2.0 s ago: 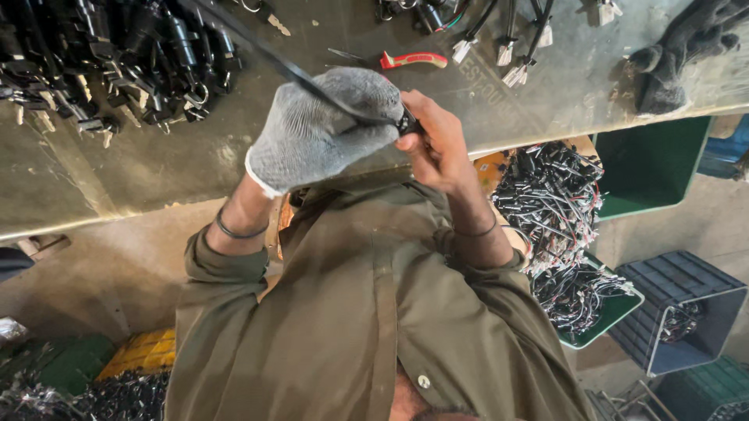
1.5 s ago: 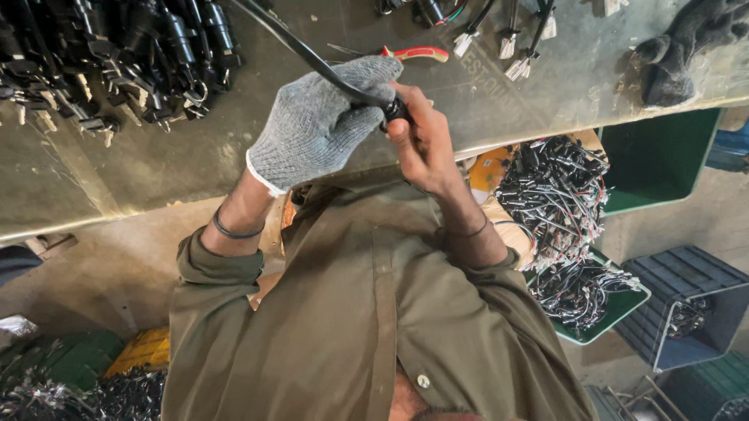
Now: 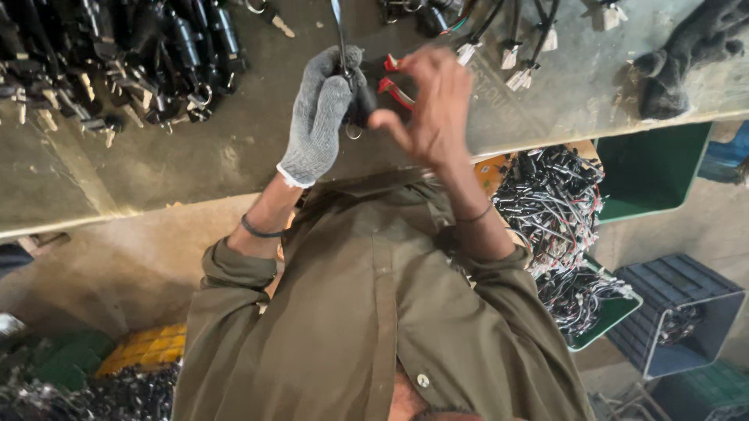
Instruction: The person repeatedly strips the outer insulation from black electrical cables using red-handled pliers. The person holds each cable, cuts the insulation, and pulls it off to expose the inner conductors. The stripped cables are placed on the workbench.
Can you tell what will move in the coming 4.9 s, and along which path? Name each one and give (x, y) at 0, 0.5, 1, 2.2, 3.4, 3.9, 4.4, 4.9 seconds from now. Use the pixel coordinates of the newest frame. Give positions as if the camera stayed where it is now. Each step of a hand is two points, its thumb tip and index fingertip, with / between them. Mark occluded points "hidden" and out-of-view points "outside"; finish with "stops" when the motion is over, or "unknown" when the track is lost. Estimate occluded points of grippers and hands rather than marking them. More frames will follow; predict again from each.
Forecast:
red-handled pliers: (393, 80) (451, 101) (412, 123) (408, 127) (401, 67) stops
black cable with key switch: (344, 64) (406, 93) (418, 91) (418, 88) hidden hidden hidden hidden
black cable with key switch: hidden hidden hidden hidden hidden (456, 55) (366, 135) (460, 144)
left hand: (345, 88)/(354, 58) (369, 123)/(389, 106) (375, 134)/(385, 88) (393, 153)/(379, 91) (355, 66)/outside (400, 137)/(408, 124) (348, 90)/(374, 52) (432, 151)/(449, 106)
right hand: (367, 128)/(395, 78) (406, 114)/(404, 93) (381, 110)/(409, 107) (394, 128)/(412, 118) unknown

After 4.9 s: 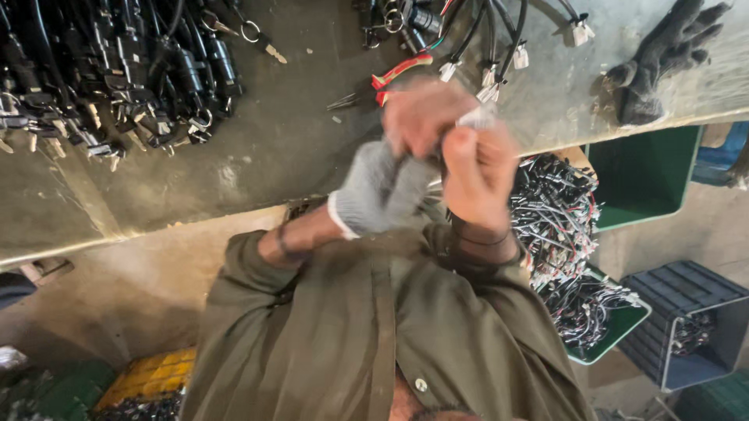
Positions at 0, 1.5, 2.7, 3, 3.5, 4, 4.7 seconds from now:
red-handled pliers: (382, 85) (382, 85) (382, 85) (382, 85) (382, 85) (438, 121) (387, 146)
black cable with key switch: (439, 152) (343, 107) (345, 125) (328, 108) (307, 84) (382, 95) (388, 109)
left hand: (416, 160)/(430, 120) (395, 146)/(389, 115) (378, 186)/(390, 170) (384, 161)/(388, 150) (314, 117)/(319, 89) (354, 136)/(378, 113) (347, 147)/(360, 112)
right hand: (452, 121)/(437, 114) (399, 142)/(398, 109) (389, 169)/(376, 159) (392, 162)/(366, 142) (378, 138)/(388, 79) (406, 134)/(400, 129) (363, 133)/(383, 126)

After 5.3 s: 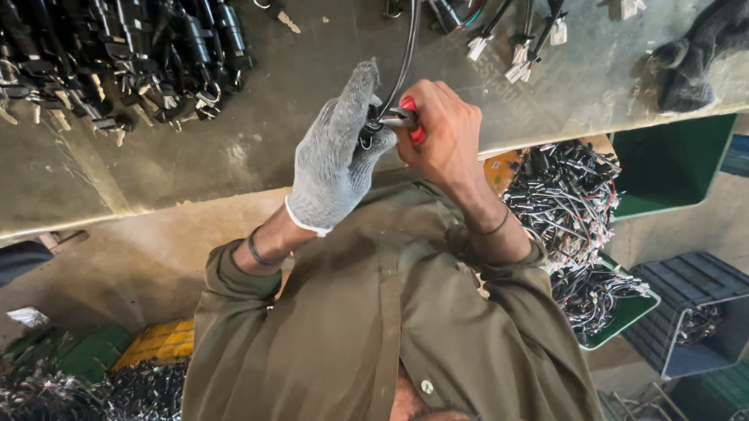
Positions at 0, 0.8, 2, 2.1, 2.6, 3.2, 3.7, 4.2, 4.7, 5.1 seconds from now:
red-handled pliers: (407, 119) (403, 118) (391, 60) stops
black cable with key switch: hidden hidden outside (445, 49) (402, 110) (366, 88) (493, 176) (369, 57) (312, 105) (372, 65)
left hand: (389, 137)/(367, 70) (386, 140)/(371, 73) (370, 47)/outside (399, 95)/(403, 21) (366, 60)/(370, 18) (379, 106)/(401, 82) (459, 200)/(468, 184) (368, 85)/(376, 66) (398, 126)/(383, 91) (396, 123)/(398, 92)
right hand: (398, 120)/(409, 106) (395, 119)/(410, 108) (481, 17)/outside (472, 51)/(462, 28) (356, 165)/(357, 164) (388, 117)/(379, 92) (715, 138)/(613, 162) (389, 91)/(383, 63) (403, 117)/(406, 80) (409, 124)/(399, 96)

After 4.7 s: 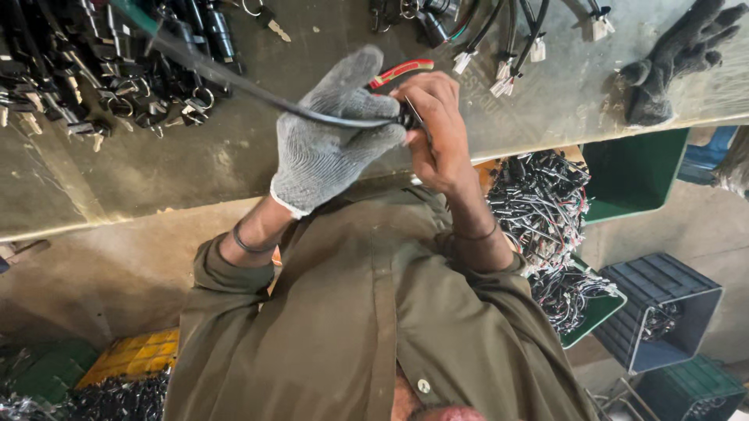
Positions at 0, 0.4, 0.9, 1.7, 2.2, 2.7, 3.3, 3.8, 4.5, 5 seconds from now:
red-handled pliers: (386, 80) (386, 80) (386, 80) (386, 80) (414, 111) (411, 124) (423, 128) (417, 129) (408, 93) (418, 99)
black cable with key switch: (316, 116) (373, 79) (348, 83) (356, 52) (417, 84) (420, 96) (405, 97) (420, 93) (301, 78) hidden
left hand: (398, 136)/(385, 104) (396, 134)/(400, 105) (393, 155)/(408, 119) (341, 105)/(355, 85) (367, 117)/(391, 89) (373, 133)/(382, 91) (383, 152)/(373, 95) (386, 149)/(372, 85) (306, 117)/(263, 51) (347, 54)/(340, 17)
right hand: (401, 128)/(405, 94) (405, 134)/(395, 107) (395, 141)/(370, 117) (372, 116)/(394, 67) (411, 128)/(408, 106) (380, 119)/(403, 114) (396, 136)/(412, 127) (390, 137)/(410, 128) (372, 116)/(402, 77) unknown

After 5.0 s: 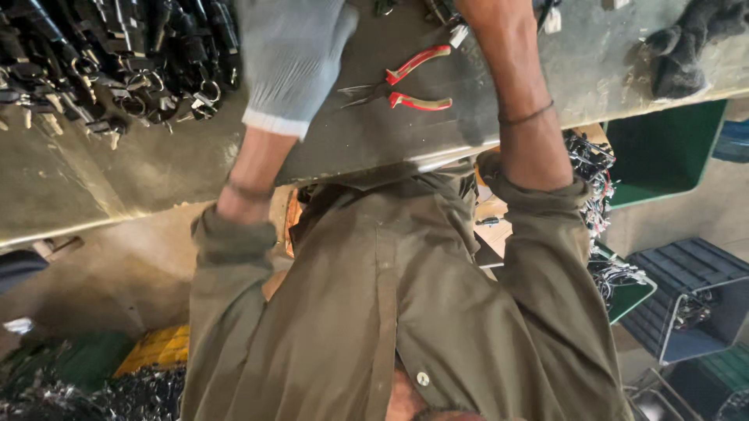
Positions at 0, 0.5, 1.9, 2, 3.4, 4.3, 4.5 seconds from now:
black cable with key switch: hidden outside (347, 60) (462, 112) (326, 85) (324, 145) (310, 125)

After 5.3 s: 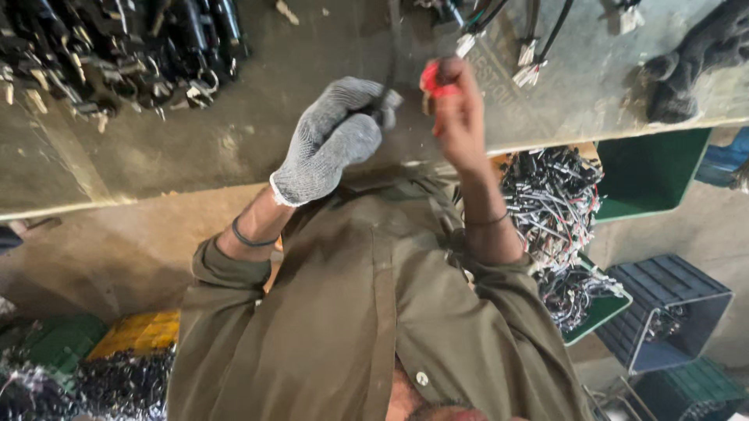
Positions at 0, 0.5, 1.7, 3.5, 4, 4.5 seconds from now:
red-handled pliers: (438, 80) (423, 121) (405, 126) (412, 72) stops
black cable with key switch: (389, 80) (420, 81) (417, 76) hidden hidden hidden
black cable with key switch: hidden hidden hidden hidden (460, 87) (349, 125)
left hand: (364, 124)/(377, 97) (376, 118)/(385, 70) (379, 135)/(370, 72) (401, 54)/outside (424, 135)/(421, 134) (265, 68)/(320, 34)
right hand: (401, 113)/(416, 86) (399, 117)/(414, 92) (387, 131)/(404, 116) outside (498, 40)/(446, 54) (358, 142)/(385, 145)

